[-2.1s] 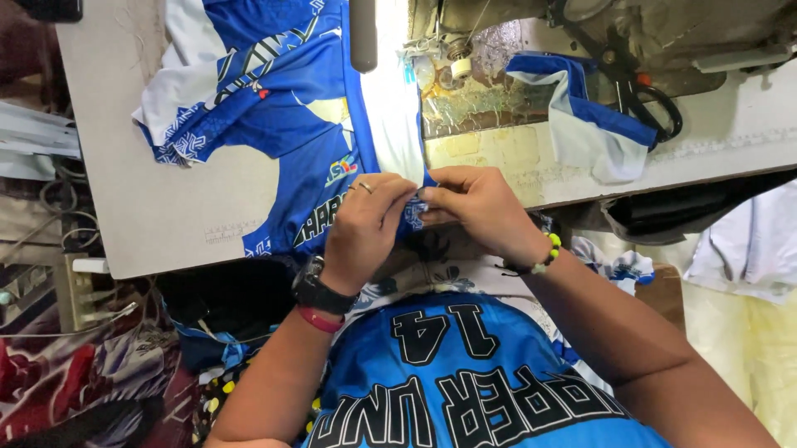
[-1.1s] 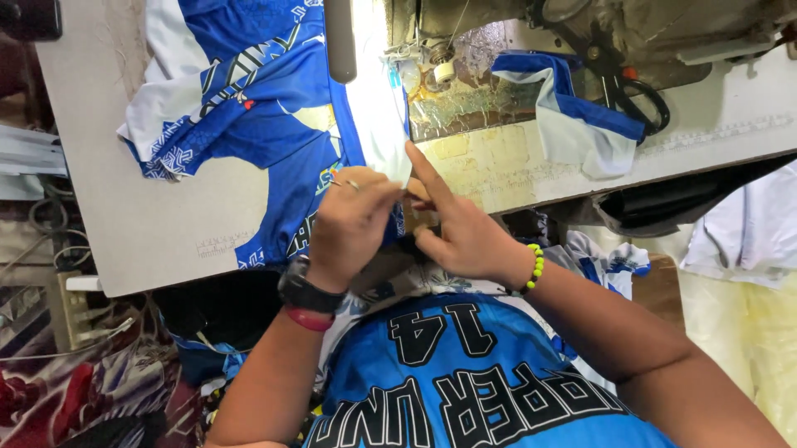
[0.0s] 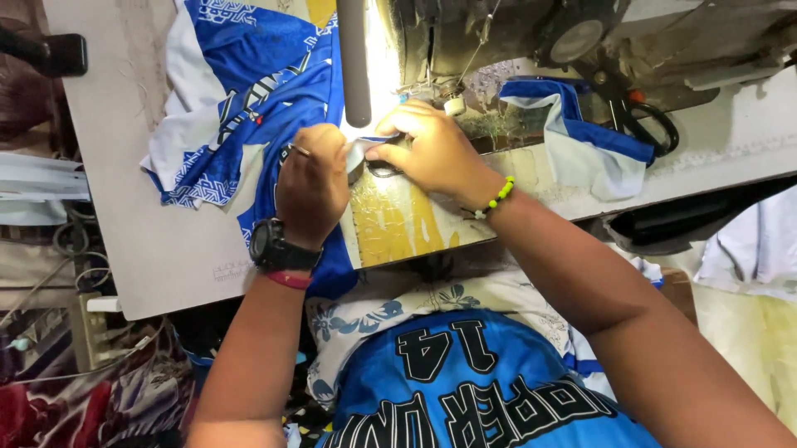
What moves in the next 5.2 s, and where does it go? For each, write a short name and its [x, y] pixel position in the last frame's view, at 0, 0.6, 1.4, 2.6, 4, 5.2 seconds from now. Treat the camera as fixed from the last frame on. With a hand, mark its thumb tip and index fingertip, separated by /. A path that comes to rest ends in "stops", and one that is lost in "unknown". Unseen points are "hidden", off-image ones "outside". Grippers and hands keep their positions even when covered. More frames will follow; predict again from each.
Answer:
left hand: [346, 145]/[342, 135] [372, 162]/[369, 156] [407, 163]/[410, 157] [391, 136]/[387, 136] [411, 158]/[415, 158] [406, 197]/[415, 164]
right hand: [373, 153]/[382, 139] [399, 165]/[392, 163] [413, 186]/[407, 177] [408, 130]/[401, 133] [428, 195]/[417, 187] [425, 189]/[413, 186]

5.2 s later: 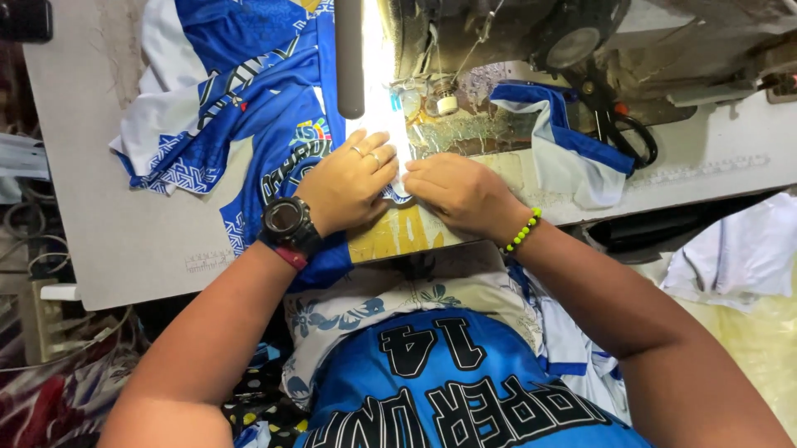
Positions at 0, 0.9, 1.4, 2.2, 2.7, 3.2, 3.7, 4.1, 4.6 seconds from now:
blue and white jersey: [249, 115] [245, 105] [247, 107] [244, 98] [240, 99] [243, 100] [222, 107] [152, 177] [141, 176]
left hand: [391, 195]/[401, 162] [388, 151]/[381, 128] [395, 148]/[396, 145] [383, 126]/[383, 118] [374, 119]/[369, 122] [379, 112]/[372, 106] [322, 95]/[316, 80] [280, 163]/[245, 118] [286, 176]/[251, 135]
right hand: [411, 188]/[399, 184] [404, 132]/[397, 125] [399, 147]/[398, 142] [662, 110]/[691, 89] [682, 116]/[688, 118] unknown

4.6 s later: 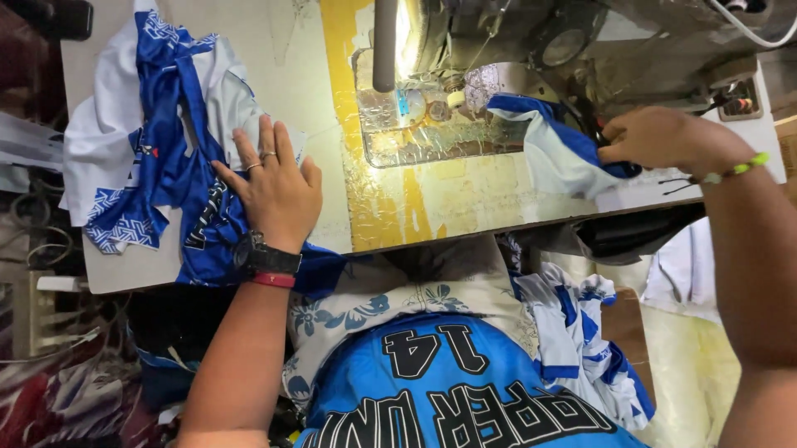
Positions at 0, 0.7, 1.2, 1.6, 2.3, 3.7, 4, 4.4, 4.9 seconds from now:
blue and white jersey: [172, 156] [170, 156] [167, 158] [173, 157] [192, 156] [239, 285] [289, 211] [327, 213] [331, 211]
white sleeve piece with blue trim: [560, 147] [540, 157] [530, 156] stops
large black scissors: [592, 118] [589, 104] [586, 124] [473, 241] [572, 225] [587, 130] stops
left hand: [307, 162]/[277, 123] [307, 161]/[277, 123] [307, 162]/[275, 124] [302, 163]/[275, 126] [194, 223]/[186, 229] outside [373, 165]/[350, 117] [402, 163]/[387, 153] [426, 158]/[385, 114]
right hand: [595, 149]/[603, 143] [587, 132]/[610, 106] [577, 152]/[599, 168] [493, 280]/[499, 286] [550, 240]/[562, 252] [507, 336]/[508, 338] [513, 292]/[528, 288] [550, 278]/[565, 277] [557, 244]/[566, 245]

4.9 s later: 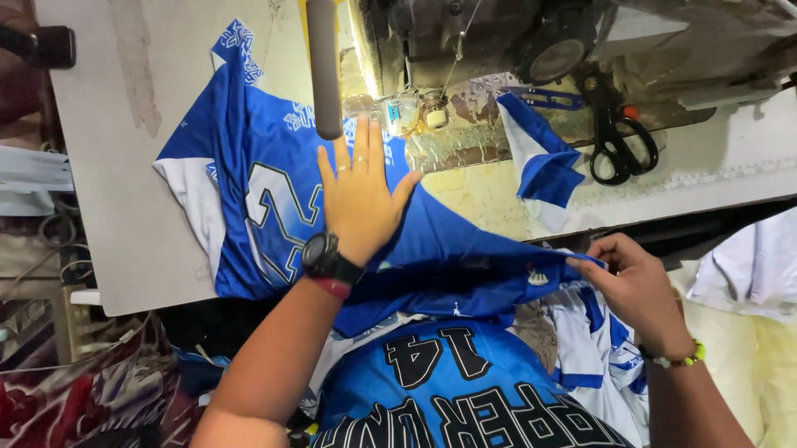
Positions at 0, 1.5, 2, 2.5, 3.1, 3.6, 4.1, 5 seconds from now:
blue and white jersey: [330, 224] [309, 200] [309, 200] [309, 200] [309, 200] [299, 193] [300, 195] [295, 199]
white sleeve piece with blue trim: [540, 162] [447, 325] [437, 326] [360, 241] [362, 241] [373, 217] [383, 219] [385, 217]
left hand: [419, 173]/[373, 125] [414, 332]/[414, 312] [410, 320]/[403, 299] [356, 177]/[346, 171] [338, 190]/[335, 187] [382, 132]/[379, 136] [388, 132]/[386, 136] [403, 136]/[385, 115]
right hand: [571, 264]/[583, 264] [468, 315]/[453, 304] [421, 304]/[415, 281] [386, 293]/[386, 284] [360, 225]/[379, 215] [411, 192]/[393, 190] [411, 208]/[397, 194] [411, 200]/[395, 175]

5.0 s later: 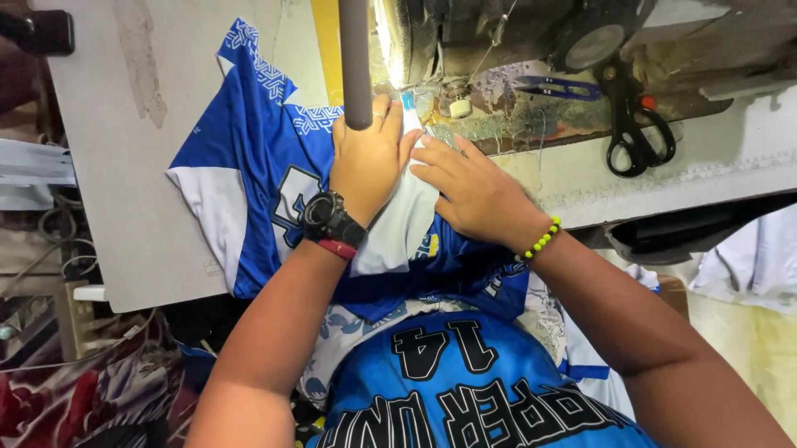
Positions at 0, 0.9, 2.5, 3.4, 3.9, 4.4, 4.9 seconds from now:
blue and white jersey: [305, 193] [318, 192] [318, 193] [291, 187] [293, 180] [301, 192] [294, 182]
white sleeve piece with blue trim: [398, 212] [401, 210] [381, 195] [381, 195] [381, 195] [356, 160] [336, 168]
left hand: [418, 128]/[398, 107] [419, 126]/[403, 103] [348, 58]/[352, 29] [355, 70]/[365, 63] [310, 40]/outside [360, 220]/[328, 152] [355, 217]/[355, 211]
right hand: [426, 194]/[411, 169] [662, 127]/[727, 89] [746, 126]/[754, 126] [505, 110]/[517, 115] [524, 104]/[538, 95] [437, 213]/[442, 202] [440, 222]/[442, 224]

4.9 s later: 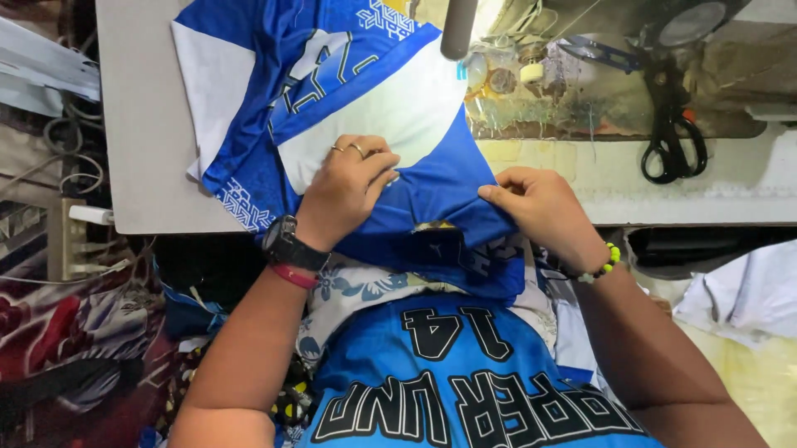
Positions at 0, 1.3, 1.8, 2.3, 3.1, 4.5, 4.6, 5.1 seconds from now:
blue and white jersey: [336, 124] [336, 114] [329, 107] [322, 106] [328, 108] [325, 107] [324, 105] [323, 86]
white sleeve piece with blue trim: [380, 118] [423, 148] [444, 124] [445, 130] [450, 132] [449, 134] [453, 134] [445, 103]
left hand: [394, 170]/[395, 164] [469, 183]/[465, 183] [456, 150]/[468, 141] [415, 174]/[453, 132] [433, 165]/[459, 134] [435, 161]/[459, 139] [438, 158]/[459, 138] [416, 108]/[445, 86]
right hand: [482, 187]/[481, 191] [482, 179]/[468, 176] [463, 184]/[455, 183] [484, 194]/[475, 191] [489, 198]/[478, 197] [477, 189]/[466, 185] [474, 186]/[464, 182] [472, 123]/[460, 127]

